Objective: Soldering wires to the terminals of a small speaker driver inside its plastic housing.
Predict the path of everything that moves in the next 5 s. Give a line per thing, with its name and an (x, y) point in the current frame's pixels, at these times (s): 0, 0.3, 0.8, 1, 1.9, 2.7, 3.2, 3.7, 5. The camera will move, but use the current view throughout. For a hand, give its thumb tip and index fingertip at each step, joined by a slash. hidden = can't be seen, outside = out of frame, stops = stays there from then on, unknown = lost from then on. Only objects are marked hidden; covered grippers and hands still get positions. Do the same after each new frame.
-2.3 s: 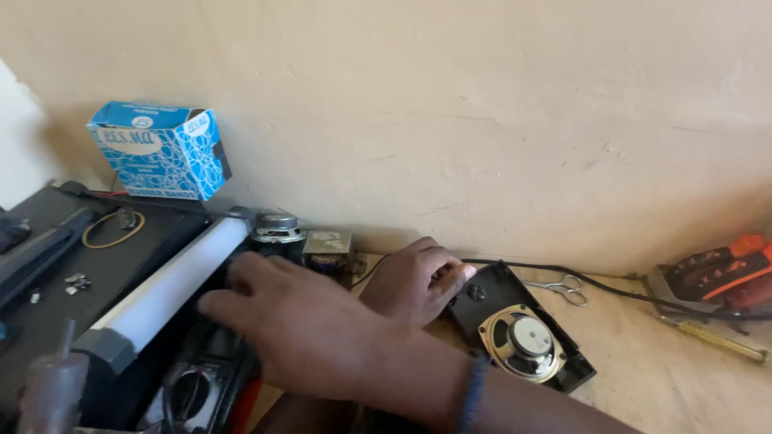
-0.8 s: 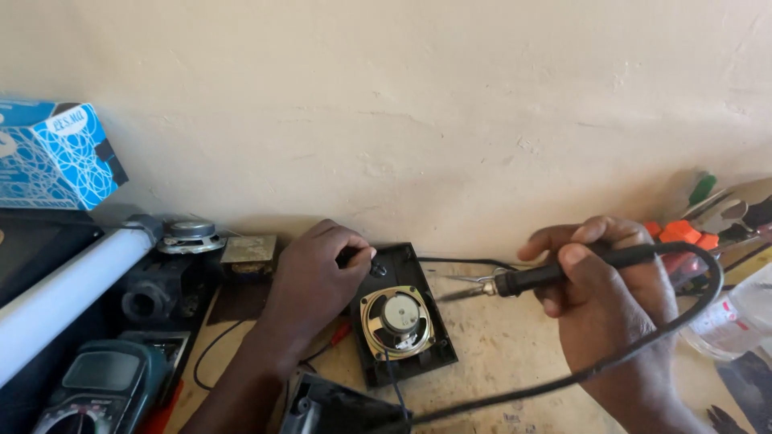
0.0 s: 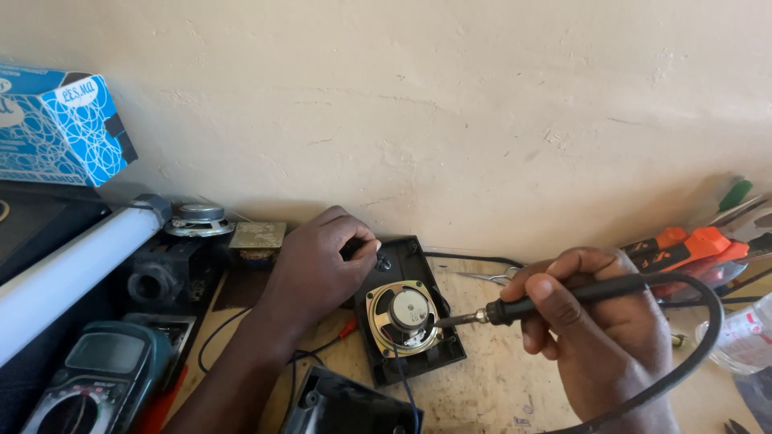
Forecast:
black-handled soldering iron: (533, 306) (529, 309) (522, 305) (521, 298) (616, 257) (522, 296) (519, 297) (518, 302) (516, 315)
right hand: (538, 280)/(556, 283) (538, 275)/(557, 287) (526, 277)/(552, 289) (517, 289)/(548, 281) (605, 260)/(616, 270) (516, 279)/(510, 289) (512, 283)/(509, 292) (505, 293)/(508, 297) (505, 310)/(510, 311)

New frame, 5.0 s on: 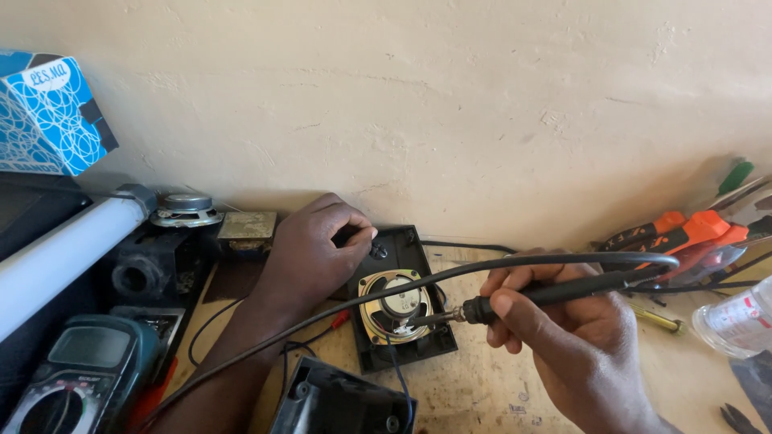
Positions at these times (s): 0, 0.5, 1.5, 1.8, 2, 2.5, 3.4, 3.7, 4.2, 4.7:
black-handled soldering iron: (513, 303) (500, 304) (492, 303) (498, 301) (497, 304) (499, 305) (537, 309) (505, 299) (446, 323) (468, 321)
thin dark speaker wire: (398, 369) (398, 369) (398, 369) (398, 369) (398, 369) (398, 369) (398, 369) (398, 369) (400, 379) (414, 374)
left hand: (364, 237)/(362, 245) (364, 235)/(362, 244) (363, 235)/(360, 244) (364, 234)/(365, 240) (364, 237)/(364, 243) (364, 235)/(363, 242) (373, 233)/(367, 230) (371, 228)/(368, 226) (373, 222)/(368, 223) (372, 219)/(367, 220)
right hand: (502, 298)/(506, 298) (489, 297)/(491, 298) (487, 294)/(481, 298) (495, 292)/(490, 298) (491, 294)/(488, 301) (492, 296)/(488, 300) (548, 320)/(548, 296) (496, 356)/(485, 303) (432, 369)/(406, 358) (444, 357)/(430, 369)

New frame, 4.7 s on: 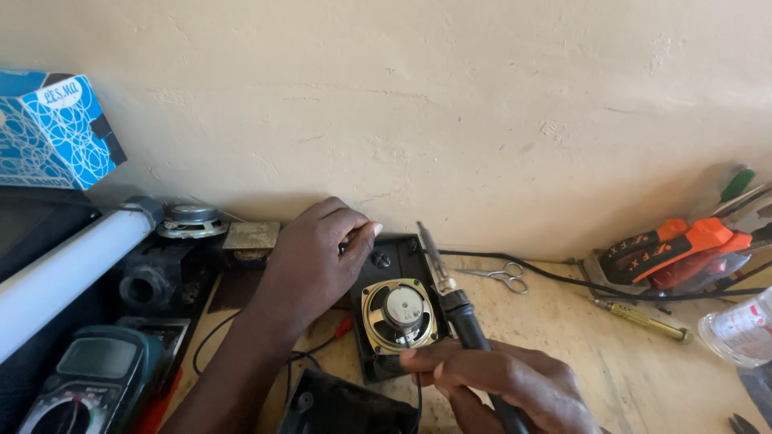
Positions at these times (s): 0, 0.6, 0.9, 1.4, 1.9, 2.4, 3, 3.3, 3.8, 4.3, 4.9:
black-handled soldering iron: (472, 333) (494, 323) (489, 325) (535, 294) (522, 301) (498, 306) (509, 292) (534, 280) (551, 356) (548, 359) (510, 306)
thin dark speaker wire: (419, 386) (422, 359) (425, 358) (410, 379) (392, 389) (390, 387) (397, 381) (397, 377) (402, 376) (407, 382) (414, 385)
left hand: (376, 230)/(370, 230) (409, 298)/(430, 282) (422, 314)/(424, 314) (429, 341)/(420, 339) (426, 367)/(420, 363) (424, 367)/(421, 364) (404, 349)/(402, 362) (406, 349)/(390, 356) (388, 343)/(389, 365) (400, 350)/(399, 373) (417, 358)/(408, 376)
right hand: (449, 370)/(435, 382) (449, 368)/(446, 385) (450, 364)/(442, 393) (464, 343)/(484, 339) (451, 355)/(471, 357) (446, 349)/(452, 348) (477, 379)/(462, 312) (545, 367)/(506, 266) (582, 335)/(511, 335) (527, 352)/(507, 328) (479, 346)/(467, 315)

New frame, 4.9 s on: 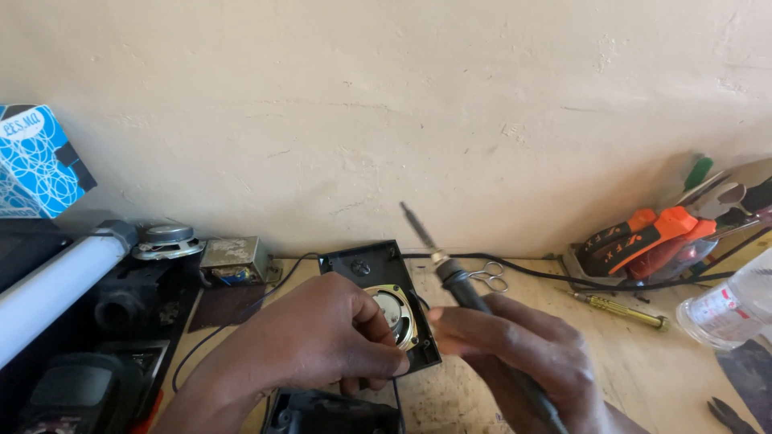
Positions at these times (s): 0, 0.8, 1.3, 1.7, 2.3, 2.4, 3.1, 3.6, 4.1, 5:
black-handled soldering iron: (476, 307) (453, 320) (463, 311) (459, 316) (506, 316) (511, 315) (530, 383) (532, 387) (526, 380) (519, 382)
thin dark speaker wire: (396, 391) (410, 380) (412, 384) (412, 393) (405, 393) (407, 393) (394, 394) (393, 390) stops
left hand: (395, 364)/(386, 383) (378, 311)/(392, 314) (416, 377)/(435, 369) (404, 373)/(417, 376) (403, 376)/(409, 376) (400, 375)/(414, 383) (396, 375)/(399, 376) (398, 368)/(399, 370) stops
right hand: (448, 349)/(436, 320) (428, 352)/(425, 336) (431, 346)/(444, 335) (430, 350)/(432, 332) (494, 350)/(475, 290) (503, 343)/(489, 282) (517, 388)/(484, 354) (516, 390)/(475, 368) (502, 382)/(465, 361) (494, 384)/(460, 365)

